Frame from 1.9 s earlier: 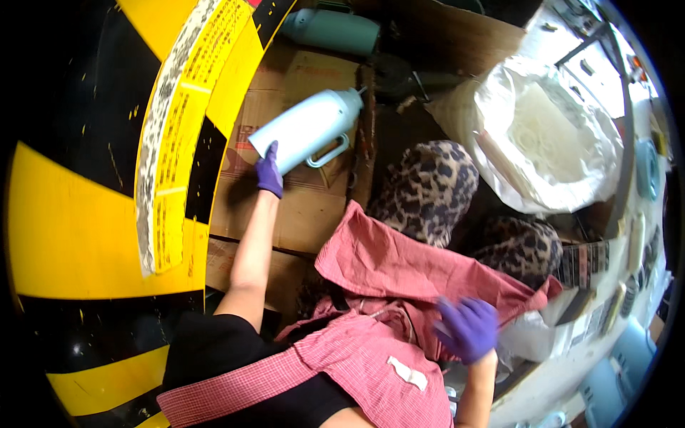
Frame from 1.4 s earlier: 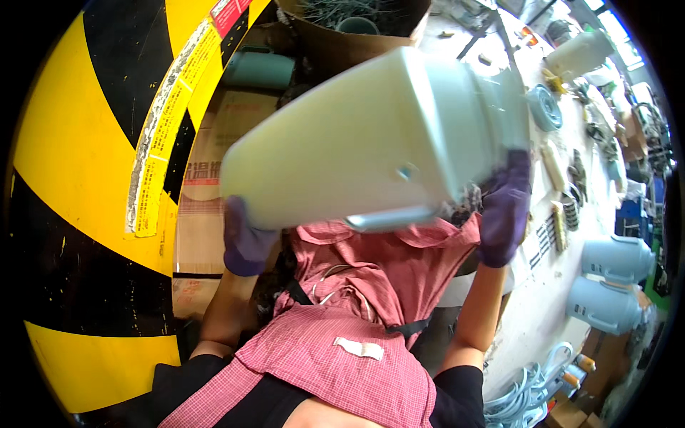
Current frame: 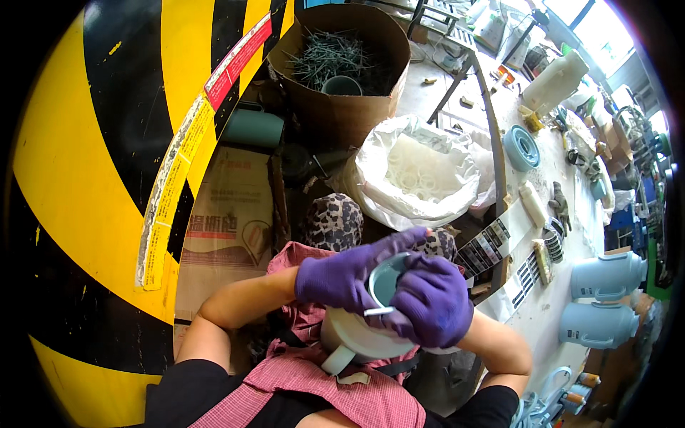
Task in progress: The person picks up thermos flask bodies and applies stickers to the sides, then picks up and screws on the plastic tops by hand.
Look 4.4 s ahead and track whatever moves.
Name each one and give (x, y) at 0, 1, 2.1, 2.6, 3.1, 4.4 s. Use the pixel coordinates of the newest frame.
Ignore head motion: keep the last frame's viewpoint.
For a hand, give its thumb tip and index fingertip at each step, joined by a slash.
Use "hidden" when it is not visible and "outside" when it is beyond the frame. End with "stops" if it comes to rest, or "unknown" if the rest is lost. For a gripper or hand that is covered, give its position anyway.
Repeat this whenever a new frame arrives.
light blue thermos body: (369, 316) (354, 280) (302, 284) (329, 256) (385, 278) (395, 287)
white sealing ring: hidden hidden hidden hidden (438, 155) (395, 284)
thin light blue plastic sprue: (379, 311) (265, 190) hidden hidden hidden hidden
left hand: (391, 328)/(425, 230) (269, 216)/(315, 169) (193, 262)/(226, 169) (297, 277)/(276, 176) (345, 307)/(376, 228) (404, 320)/(384, 270)
right hand: (391, 317)/(399, 299) (381, 293)/(374, 281) (384, 306)/(372, 296) (425, 123)/(431, 124) (436, 170)/(438, 170) (403, 301)/(404, 290)

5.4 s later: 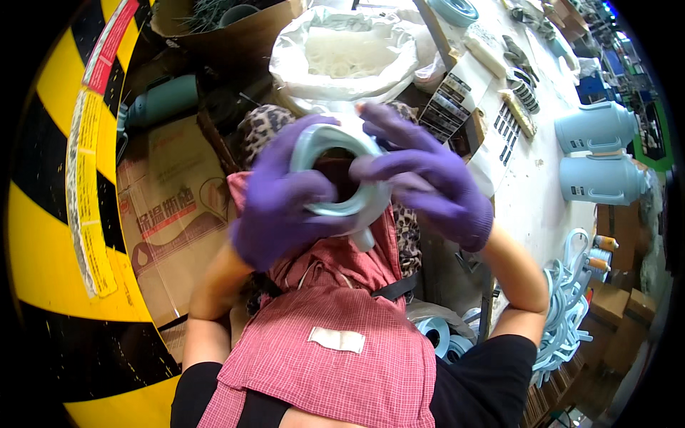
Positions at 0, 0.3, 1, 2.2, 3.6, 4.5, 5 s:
light blue thermos body: (340, 177) (304, 146) (328, 169) (340, 169) (326, 190) (341, 185) (339, 180)
left hand: (342, 220)/(312, 192) (248, 54)/(266, 54) (273, 110)/(274, 96) (333, 258)/(349, 254) (345, 71)/(338, 65) (338, 134)/(324, 131) (322, 131)/(296, 110)
right hand: (394, 187)/(378, 170) (467, 90)/(475, 80) (461, 103)/(464, 99) (380, 234)/(374, 230) (500, 158)/(505, 157) (365, 146)/(370, 139) (384, 133)/(399, 113)

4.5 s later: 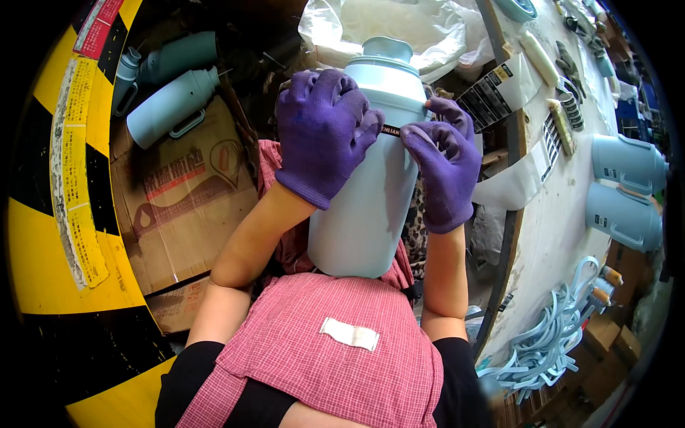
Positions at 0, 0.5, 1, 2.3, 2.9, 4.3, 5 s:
light blue thermos body: (367, 171) (365, 165) (371, 174) (367, 90) (411, 176) (357, 226) (388, 251)
narrow black logo sticker: (389, 129) (376, 124) (376, 126) (233, 95) (300, 174) hidden hidden
round light blue screw cap: hidden hidden hidden (521, 294) (542, 298) hidden hidden
light blue carrying handle: hidden hidden hidden hidden hidden (583, 290) (549, 238)
left hand: (374, 116)/(357, 110) (354, 108)/(326, 80) (345, 89)/(354, 59) (248, 93)/(253, 67) (316, 140)/(319, 112) (125, 91)/outside (204, 270)/(231, 46)
right hand: (404, 136)/(410, 127) (426, 123)/(445, 102) (463, 183)/(470, 155) (519, 315)/(526, 306) (522, 332)/(547, 318) (562, 289)/(569, 289) (540, 257)/(552, 250)

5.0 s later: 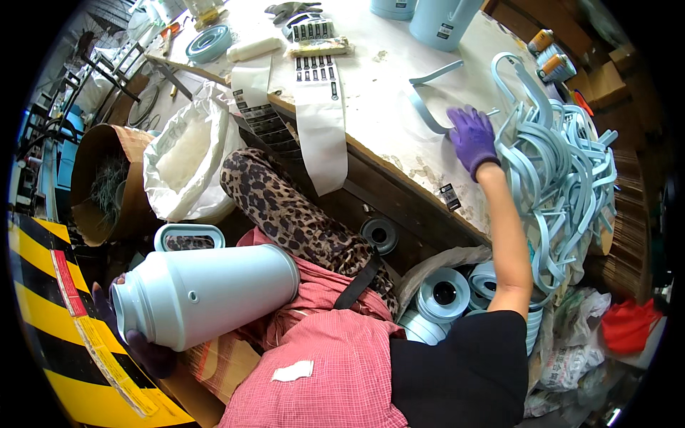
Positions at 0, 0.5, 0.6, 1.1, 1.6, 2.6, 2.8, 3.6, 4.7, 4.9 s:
light blue thermos body: (205, 294) (194, 325) (184, 324) (156, 349) (219, 353) (220, 312) (183, 185) (480, 3) (455, 0) (455, 0)
light blue thermos body: (153, 316) (153, 316) (153, 316) (153, 316) (153, 316) (153, 316) (153, 316) (153, 316) (147, 323) (126, 306)
black and pink label sticker: hidden hidden hidden hidden hidden hidden hidden (463, 37) (427, 22) (419, 19)
light blue carrying handle: (428, 107) (224, 133) (135, 178) (136, 250) (170, 235) (140, 79) outside hidden hidden hidden
thin light blue plastic sprue: (160, 278) (160, 278) (160, 278) (160, 278) (160, 278) hidden hidden hidden (174, 289) (163, 309)
left hand: (116, 335)/(102, 279) (242, 360)/(138, 340) (242, 361)/(129, 350) (194, 413)/(130, 354) (197, 318)/(190, 290) (118, 270)/(102, 229) (136, 212)/(122, 195) (176, 269)/(175, 261) (178, 301)/(161, 297) (178, 307)/(145, 302)
right hand: (444, 127)/(446, 108) (240, 163)/(243, 96) (201, 195)/(194, 133) (210, 244)/(188, 214) (249, 246)/(234, 192) (200, 183)/(190, 156) (202, 153)/(192, 132) (472, 17)/(496, 17) (194, 251)/(174, 248) (170, 299)/(137, 294)

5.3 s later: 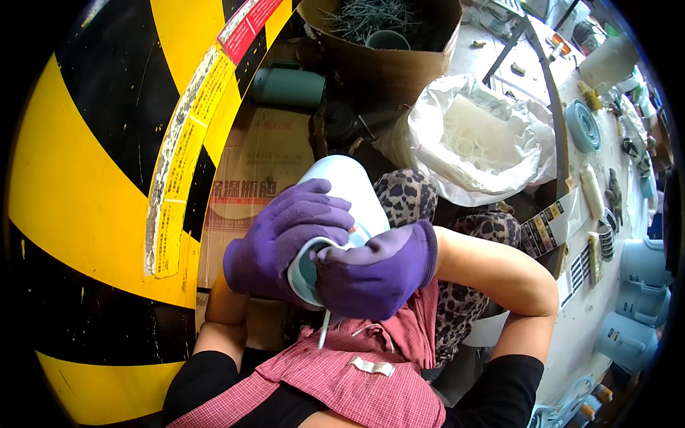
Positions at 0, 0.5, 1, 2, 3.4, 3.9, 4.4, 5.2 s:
light blue thermos body: (337, 219) outside (352, 93) (473, 298) (453, 284) (450, 285) (451, 282) (431, 256)
left hand: (338, 282)/(344, 235) (420, 0)/outside (250, 165)/(221, 83) (451, 309)/(446, 298) (450, 325)/(445, 283) (453, 327)/(453, 285) (452, 324)/(449, 299) (523, 196)/(536, 174)
right hand: (344, 287)/(331, 281) (484, 146)/(505, 104) (459, 148)/(463, 149) (482, 285)/(508, 241) (461, 303)/(463, 288) (466, 313)/(469, 300) (442, 344)/(460, 310) (583, 198)/(594, 182)

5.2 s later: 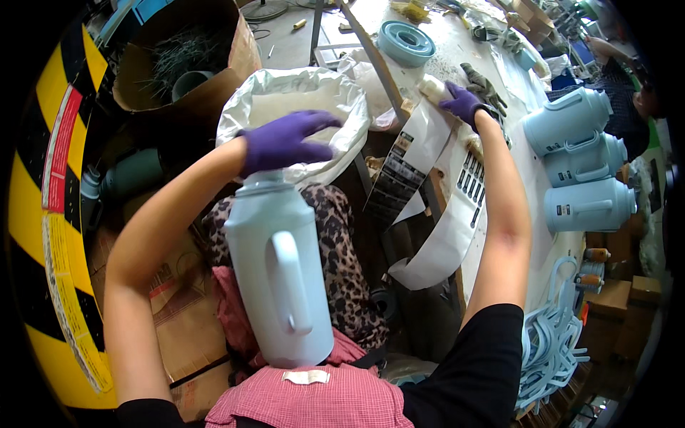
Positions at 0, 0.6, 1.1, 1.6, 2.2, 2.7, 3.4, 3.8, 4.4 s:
black and pink label sticker: (564, 210) (564, 210) (564, 210) (564, 210) (564, 210) (564, 210) (328, 332) (313, 328) (301, 337)
roll of rectangular label stickers: (425, 128) (414, 143) (419, 124) (422, 120) stops
left hand: (331, 157)/(343, 123) (397, 163)/(388, 169) (404, 145)/(410, 163) (298, 101)/(308, 95) (199, 262)/(206, 245) (199, 273)/(207, 258) (284, 336)/(285, 328) (299, 343)/(308, 341) (189, 248)/(192, 228)
right hand: (437, 105)/(444, 82) (434, 121)/(435, 107) (434, 96)/(436, 79) (421, 111)/(430, 97) (428, 100)/(434, 95) (428, 102)/(434, 98) (327, 343)/(329, 325) (315, 325)/(333, 309) (469, 223)/(468, 212)

